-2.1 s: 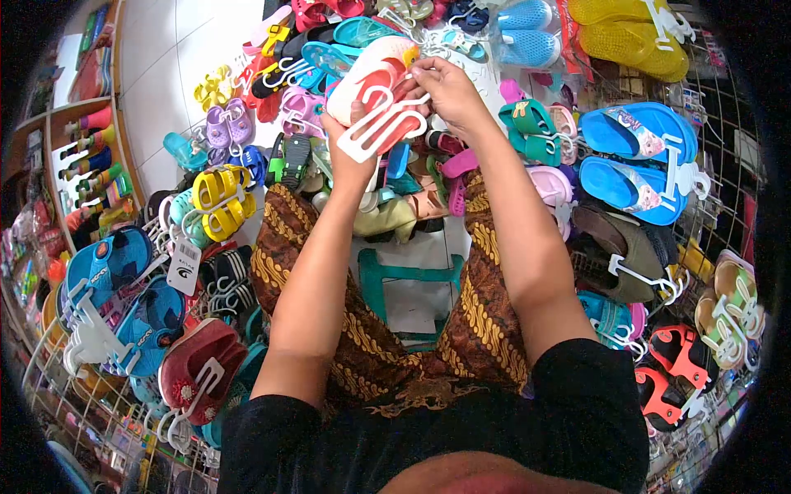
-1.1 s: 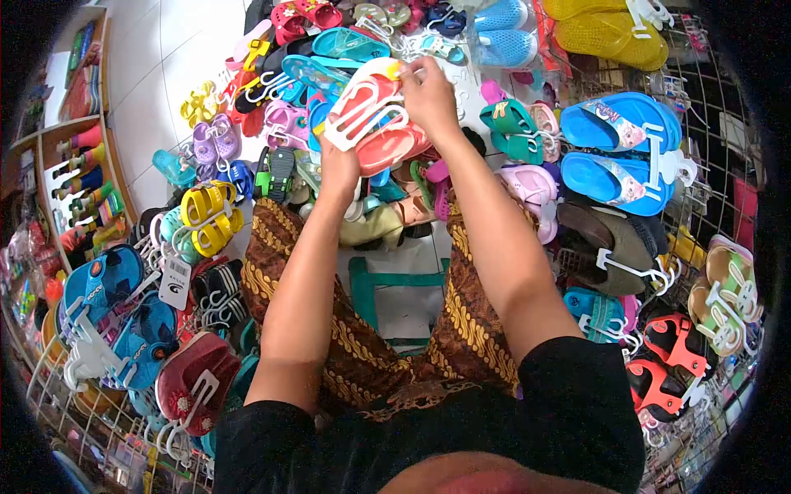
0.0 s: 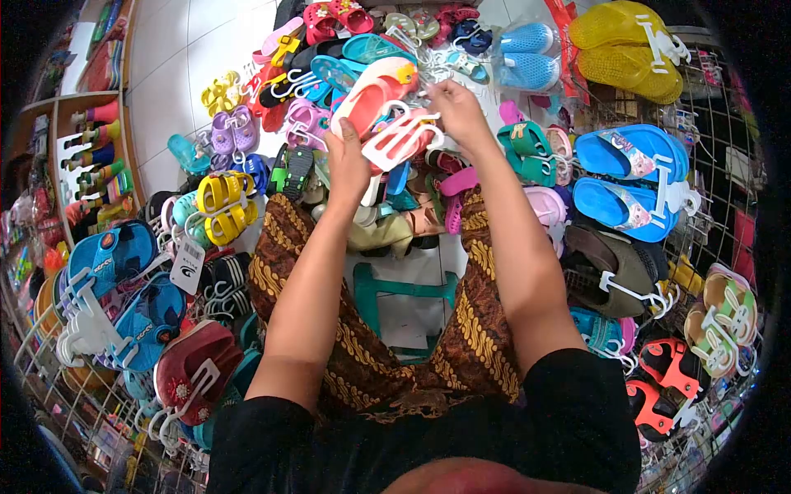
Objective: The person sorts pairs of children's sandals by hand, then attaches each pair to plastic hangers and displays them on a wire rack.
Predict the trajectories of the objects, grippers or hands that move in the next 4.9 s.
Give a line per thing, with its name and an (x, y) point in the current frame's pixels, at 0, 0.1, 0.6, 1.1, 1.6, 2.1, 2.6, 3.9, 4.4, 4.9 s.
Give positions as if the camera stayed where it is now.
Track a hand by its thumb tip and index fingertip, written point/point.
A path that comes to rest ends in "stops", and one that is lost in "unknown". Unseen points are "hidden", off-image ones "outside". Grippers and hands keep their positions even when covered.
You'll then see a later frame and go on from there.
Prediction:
pink and white duck sandals: (387, 114) (387, 113) (402, 119) (414, 131) (393, 115) (401, 110) (402, 127) (399, 133) (392, 129) (404, 134)
white plastic hanger: (400, 138) (392, 137) (405, 114) (425, 119) (404, 100) (409, 91) (397, 105) (404, 121) (395, 107) (408, 114)
left hand: (343, 119)/(351, 130) (363, 121)/(353, 132) (378, 127)/(368, 128) (368, 120)/(374, 122) (357, 119)/(371, 118) (388, 123)/(386, 123) (408, 144)/(382, 127) (400, 159)/(374, 130) (387, 138)/(373, 120) (406, 165)/(384, 128)
right hand: (428, 86)/(425, 94) (420, 88)/(418, 98) (445, 80)/(441, 90) (461, 65)/(461, 68) (447, 71)/(453, 71) (419, 83)/(430, 75) (405, 103)/(411, 90) (428, 81)/(421, 91) (418, 87)/(406, 90) (426, 89)/(421, 96)

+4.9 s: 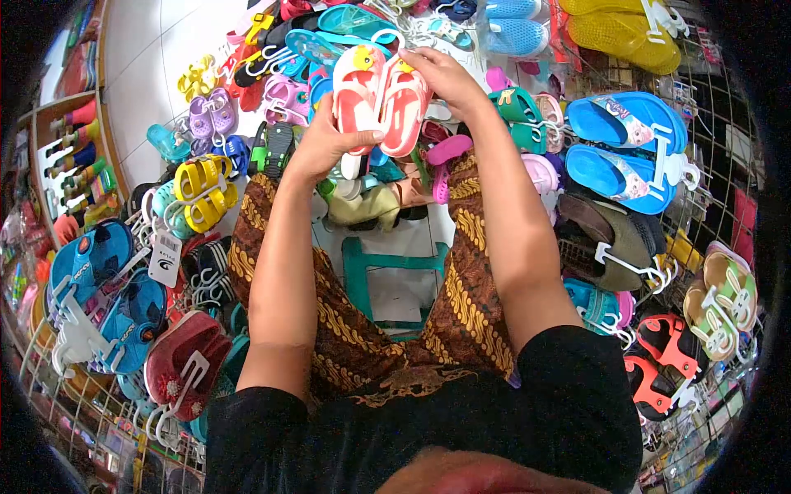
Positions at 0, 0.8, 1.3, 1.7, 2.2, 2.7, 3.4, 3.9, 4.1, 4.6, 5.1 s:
pink and white duck sandals: (381, 101) (437, 211) outside (624, 477) outside (638, 493) (672, 432) (707, 394) (706, 370) (691, 458) (691, 458)
white plastic hanger: (384, 80) (437, 181) (598, 453) (642, 438) (635, 466) (657, 453) (692, 390) (732, 356) (736, 330) hidden hidden
green and tan bunny sandals on hanger: (721, 305) (721, 305) (721, 305) (721, 305) (721, 305) (720, 323) (711, 334) (705, 342) (702, 340) (706, 341) (707, 335)
left hand: (383, 134)/(359, 97) (392, 220)/(402, 180) (387, 216)/(372, 204) (410, 236)/(393, 222) (719, 384)/(734, 352) (738, 362)/(744, 354) unknown
right hand: (403, 54)/(399, 61) (477, 117)/(471, 111) (633, 449)/(643, 440) (677, 443)/(682, 427) (661, 469)/(664, 458) (680, 454)/(681, 447) (721, 394)/(725, 386) unknown

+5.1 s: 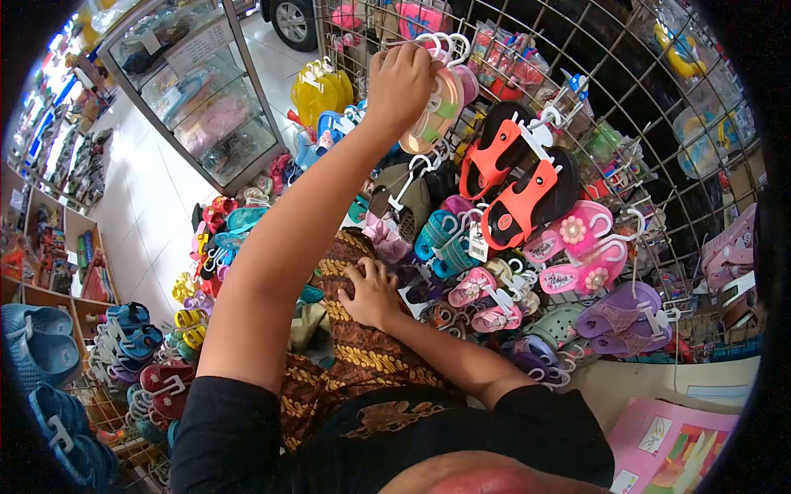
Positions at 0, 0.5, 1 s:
green and tan bunny sandals on hanger: (433, 111) (410, 103) (410, 103)
left hand: (436, 68)/(427, 56) (265, 212)/(250, 204) (265, 279)/(268, 281)
right hand: (344, 293)/(349, 270) (329, 266)/(337, 239) (320, 263)/(324, 241)

